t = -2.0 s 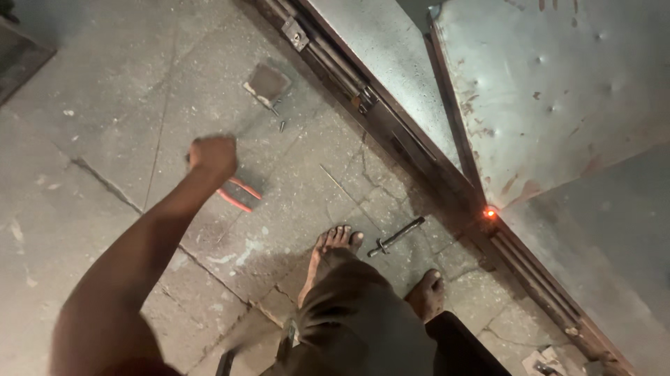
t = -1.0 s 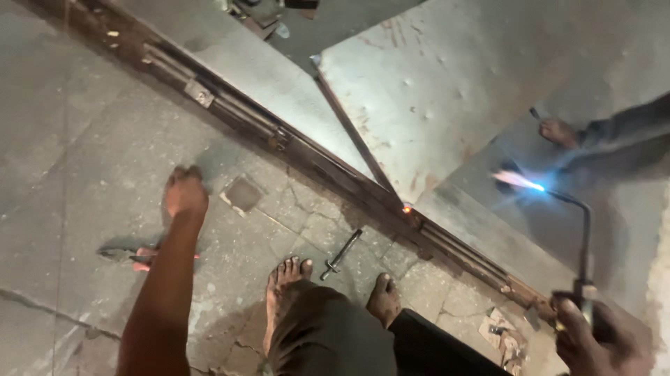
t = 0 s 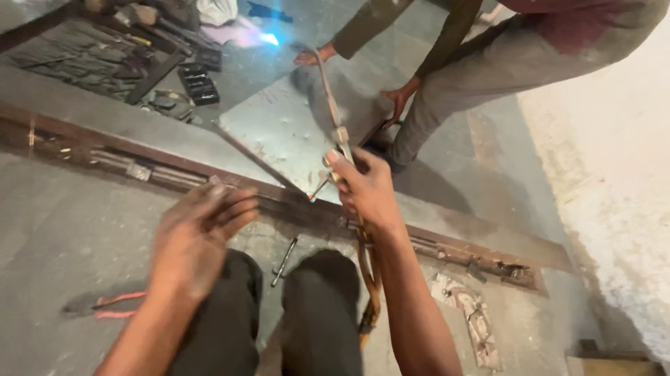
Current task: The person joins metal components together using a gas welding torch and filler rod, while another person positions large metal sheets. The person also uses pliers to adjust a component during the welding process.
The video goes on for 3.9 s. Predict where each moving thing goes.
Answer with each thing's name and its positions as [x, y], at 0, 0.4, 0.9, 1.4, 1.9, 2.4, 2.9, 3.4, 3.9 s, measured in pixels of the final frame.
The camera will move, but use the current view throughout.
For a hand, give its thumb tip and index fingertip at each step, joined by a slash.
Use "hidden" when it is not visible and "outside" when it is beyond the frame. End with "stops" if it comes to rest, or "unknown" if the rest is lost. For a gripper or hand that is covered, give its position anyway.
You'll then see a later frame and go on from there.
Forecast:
brass gas welding torch: [343, 141] [308, 130] [254, 162] [215, 151] [191, 132] [206, 156] hidden hidden hidden
small metal hinge pin: [215, 182] [254, 193] [302, 207] [358, 164] [369, 192] [343, 164] [371, 150] [370, 151] [365, 145]
left hand: [211, 194]/[219, 189] [317, 199]/[329, 199] [299, 203]/[311, 217] [269, 194]/[282, 192] [252, 179]/[266, 180] [265, 179]/[280, 180] [252, 187]/[265, 189] [243, 187]/[256, 187] [241, 193]/[253, 194]
right hand: [329, 155]/[328, 165] [296, 150]/[292, 160] [309, 208]/[301, 192] [357, 174]/[351, 166] [369, 194]/[369, 189] [340, 163]/[342, 158] [372, 150]/[374, 147] [367, 149]/[366, 148] [368, 147]/[364, 145]

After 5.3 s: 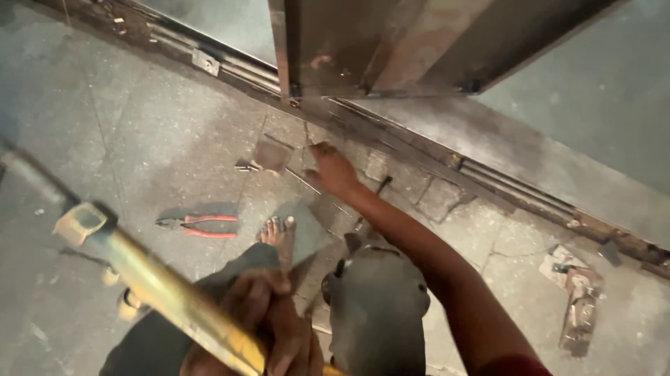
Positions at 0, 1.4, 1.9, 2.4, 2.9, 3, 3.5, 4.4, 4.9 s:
brass gas welding torch: [120, 251] [476, 216] [616, 195] [576, 186] [558, 178] [558, 179] [557, 185] [551, 190] [551, 187]
thin filler rod: [304, 181] [304, 181] [304, 181] [302, 198] [330, 206] [338, 209] [392, 226] [454, 126] [458, 125]
left hand: [233, 288]/[252, 277] [498, 277]/[522, 290] [224, 214]/[243, 197] [295, 196]/[299, 189] [304, 201]/[306, 195] [304, 204]/[307, 199] [380, 216]/[389, 221] [441, 138]/[450, 127] [443, 144]/[451, 129]
right hand: [304, 172]/[310, 146] [481, 329]/[472, 249] [578, 230]/[571, 189] [562, 202]/[578, 188] [546, 190]/[558, 187] [545, 190]/[557, 186] [543, 195]/[558, 191] [535, 199]/[549, 198] [536, 197]/[550, 198]

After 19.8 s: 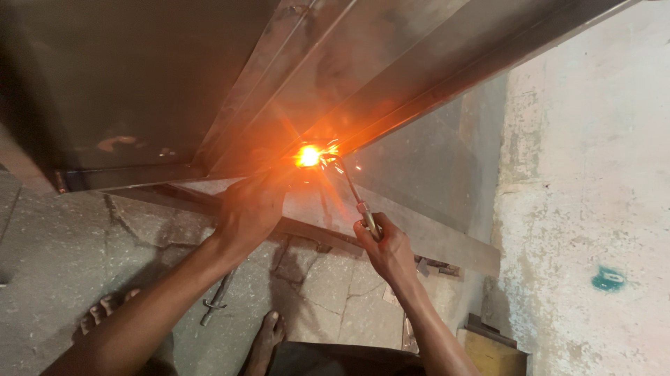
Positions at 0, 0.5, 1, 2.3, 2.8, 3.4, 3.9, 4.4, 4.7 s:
thin filler rod: [290, 173] [290, 173] [282, 194] [269, 216] stops
left hand: [284, 180]/[297, 169] [284, 179]/[295, 166] [272, 210]/[277, 195] [253, 237]/[255, 218] stops

